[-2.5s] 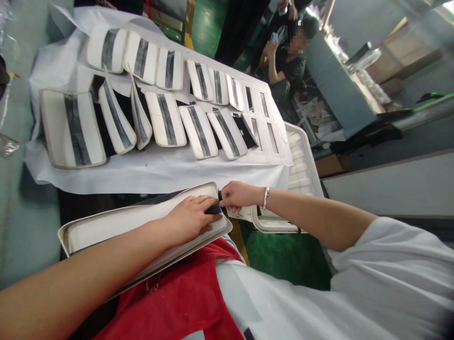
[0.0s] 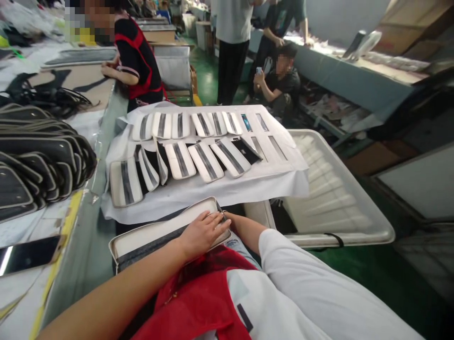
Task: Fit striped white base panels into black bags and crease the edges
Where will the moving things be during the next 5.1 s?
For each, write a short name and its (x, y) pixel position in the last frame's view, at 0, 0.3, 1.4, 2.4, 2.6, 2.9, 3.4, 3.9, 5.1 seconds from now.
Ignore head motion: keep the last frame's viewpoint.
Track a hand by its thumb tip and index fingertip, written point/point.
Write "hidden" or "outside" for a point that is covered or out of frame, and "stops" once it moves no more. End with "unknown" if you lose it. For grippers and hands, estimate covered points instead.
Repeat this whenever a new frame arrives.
left hand: (218, 233)/(230, 222) (213, 230)/(225, 219) (215, 230)/(222, 219) (212, 230)/(215, 217) (212, 229)/(215, 217) (208, 227)/(210, 217) (169, 280)/(173, 267) (166, 271)/(171, 271) (177, 278)/(182, 265)

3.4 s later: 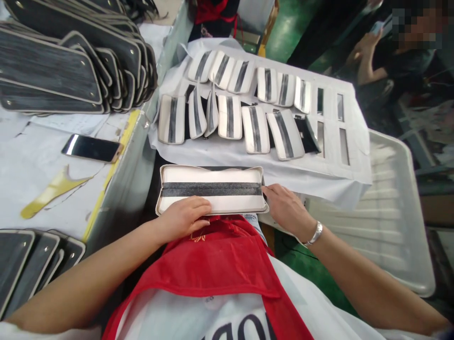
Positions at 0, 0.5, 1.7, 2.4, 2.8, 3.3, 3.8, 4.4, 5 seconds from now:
left hand: (207, 223)/(212, 214) (207, 214)/(209, 216) (213, 224)/(220, 216) (225, 220)/(233, 212) (235, 219)/(240, 211) (245, 225)/(245, 209) (172, 221)/(174, 214) (173, 208)/(172, 212) (171, 207)/(171, 191)
right hand: (270, 199)/(261, 191) (220, 218)/(222, 218) (237, 213)/(242, 210) (246, 209)/(247, 206) (260, 209)/(258, 212) (257, 206)/(256, 206) (192, 219)/(193, 215) (191, 207)/(195, 208) (210, 222)/(199, 215)

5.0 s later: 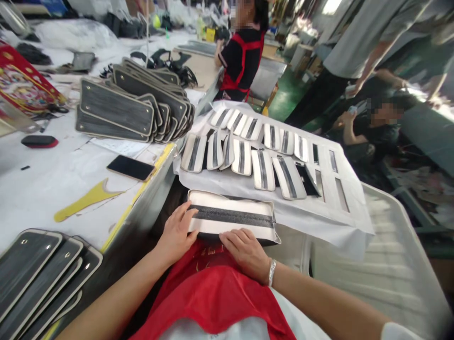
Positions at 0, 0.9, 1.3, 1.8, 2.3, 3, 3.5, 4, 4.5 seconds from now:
left hand: (194, 226)/(197, 211) (199, 192)/(205, 188) (199, 193)/(204, 192) (195, 194)/(203, 195) (199, 200)/(207, 196) (199, 200)/(210, 198) (190, 191)/(198, 191) (200, 238)/(202, 230) (222, 234)/(224, 227)
right hand: (228, 246)/(218, 237) (218, 195)/(214, 193) (217, 195)/(215, 195) (216, 200)/(215, 199) (229, 207)/(227, 202) (257, 210)/(252, 202) (253, 211)/(247, 204) (264, 235)/(260, 229) (258, 244)/(254, 238)

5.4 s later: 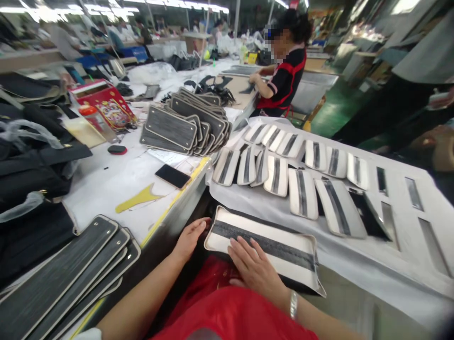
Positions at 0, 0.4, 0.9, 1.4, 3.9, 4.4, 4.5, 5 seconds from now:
black bag with striped white base panel: (262, 248) (265, 244) (269, 249) (271, 247) (263, 244) (264, 244) (264, 243) (262, 238)
yellow plastic creasing tool: (140, 197) (139, 199) (165, 211) (226, 214) (227, 197) stops
left hand: (204, 222)/(209, 219) (165, 206)/(149, 190) (165, 216)/(167, 209) (236, 242)/(250, 234) (211, 214)/(216, 219) (213, 215)/(218, 223) (215, 214)/(220, 223) (218, 212)/(223, 221)
right hand: (233, 274)/(230, 248) (234, 250)/(232, 233) (214, 270)/(210, 253) unknown

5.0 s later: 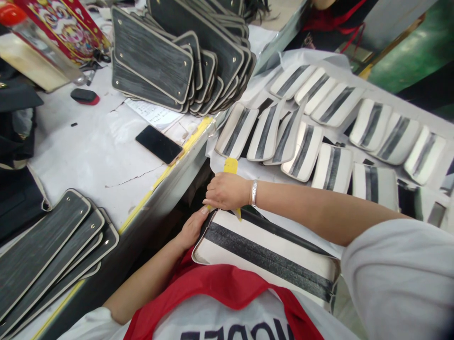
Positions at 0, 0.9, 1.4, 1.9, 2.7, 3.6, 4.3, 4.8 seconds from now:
black bag with striped white base panel: (266, 259) (255, 254) (258, 249) (256, 249) (253, 255) (249, 274) (253, 267) (255, 266)
yellow plastic creasing tool: (228, 184) (236, 190) (249, 204) (252, 209) (272, 247) (216, 241) (212, 233) (218, 238)
left hand: (210, 208)/(216, 219) (206, 205)/(218, 205) (218, 205)/(224, 200) (221, 205)/(227, 200) (218, 206)/(223, 207) (192, 246)/(183, 254) (190, 246)/(181, 256) (196, 234)/(189, 236)
right hand: (203, 203)/(213, 200) (204, 200)/(216, 201) (218, 198)/(229, 204) (223, 202)/(233, 206) (251, 216)/(262, 226) (208, 251)/(218, 237) (208, 240)/(217, 223) (209, 245)/(223, 226)

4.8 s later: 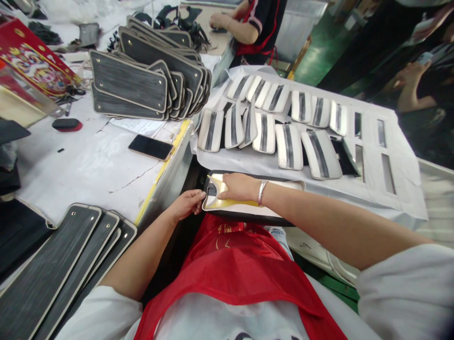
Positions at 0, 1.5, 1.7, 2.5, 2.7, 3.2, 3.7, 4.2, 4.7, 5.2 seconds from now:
black bag with striped white base panel: (254, 198) (254, 198) (254, 196) (263, 188) (264, 189) (264, 191) (262, 190) (261, 191) (260, 193) (266, 193)
yellow plastic creasing tool: (223, 193) (191, 227) (191, 226) (204, 219) (204, 219) (199, 221) (197, 222) (207, 221) (204, 216) (224, 213)
left hand: (206, 193)/(200, 203) (194, 181)/(200, 201) (198, 183)/(201, 200) (211, 178)/(218, 191) (212, 178)/(218, 192) (214, 178)/(218, 195) (215, 176)/(221, 193) (211, 178)/(218, 193) (216, 181)/(208, 180) (235, 185)/(233, 168)
right hand: (218, 197)/(224, 186) (198, 216)/(193, 217) (198, 214)/(194, 215) (208, 208)/(202, 211) (207, 208)/(204, 214) (206, 210)/(203, 212) (204, 209)/(202, 212) (210, 210)/(205, 217) (204, 206)/(201, 210) (210, 210)/(207, 210)

